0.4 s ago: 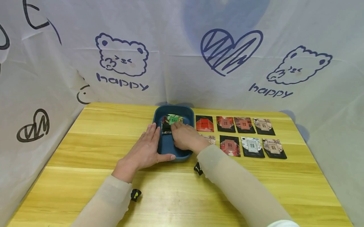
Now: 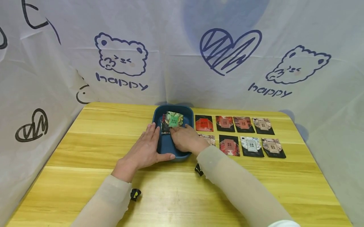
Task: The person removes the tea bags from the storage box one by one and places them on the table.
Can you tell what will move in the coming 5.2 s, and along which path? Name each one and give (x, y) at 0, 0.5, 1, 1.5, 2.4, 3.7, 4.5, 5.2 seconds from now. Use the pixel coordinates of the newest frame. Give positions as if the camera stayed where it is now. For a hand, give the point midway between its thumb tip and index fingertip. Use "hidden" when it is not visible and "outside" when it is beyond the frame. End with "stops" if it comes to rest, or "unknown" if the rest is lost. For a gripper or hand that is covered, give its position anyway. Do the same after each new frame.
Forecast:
light green tea bag: (175, 121) (174, 121) (174, 121) (172, 132) (169, 137) (169, 135) (190, 125) (210, 148)
right hand: (170, 134) (169, 131) (169, 131) (170, 142) (168, 136) (169, 133) (188, 124) (207, 146)

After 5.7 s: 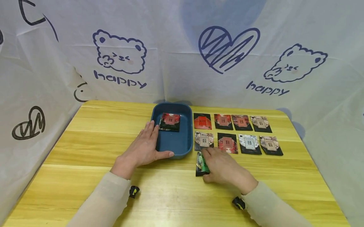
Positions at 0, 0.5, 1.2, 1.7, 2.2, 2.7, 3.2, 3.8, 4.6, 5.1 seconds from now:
red tea bag: (170, 122) (170, 122) (170, 122) (170, 122) (170, 122) (170, 122) (169, 121) (171, 120) (166, 131) (166, 131)
right hand: (200, 160) (199, 161) (198, 160) (198, 159) (198, 159) (191, 139) (172, 129) (167, 132) (169, 137) (167, 134)

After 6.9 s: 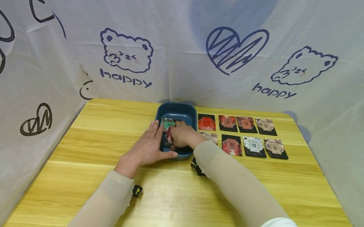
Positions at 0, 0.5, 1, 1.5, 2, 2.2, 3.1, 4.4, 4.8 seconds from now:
red tea bag: (169, 136) (172, 137) (176, 131) (199, 135) (229, 150) (235, 156) (241, 169) (248, 170) (248, 170)
right hand: (170, 138) (171, 135) (173, 129) (191, 131) (213, 143) (218, 147) (227, 160) (218, 150) (188, 133)

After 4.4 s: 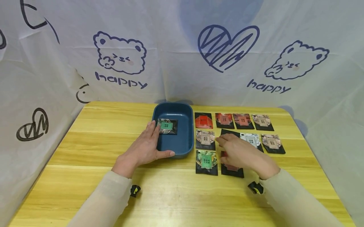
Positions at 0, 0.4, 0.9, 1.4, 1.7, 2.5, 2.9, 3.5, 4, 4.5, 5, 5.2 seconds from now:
teal green tea bag: (167, 126) (167, 126) (165, 127) (168, 128) (166, 130) (167, 132) (166, 135) (167, 137) (166, 140) (169, 129) (183, 132) (197, 135)
right hand: (214, 147) (185, 132) (169, 130) (171, 139) (170, 133) (170, 136) (166, 133) (168, 135) (168, 138) (169, 128) (182, 130) (195, 133)

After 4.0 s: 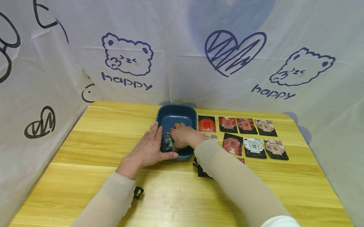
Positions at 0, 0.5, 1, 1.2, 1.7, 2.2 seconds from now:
teal green tea bag: (169, 142) (173, 131) (187, 134) (201, 138) (251, 157) (255, 168)
right hand: (171, 139) (173, 130) (186, 133) (198, 136) (244, 154) (249, 164)

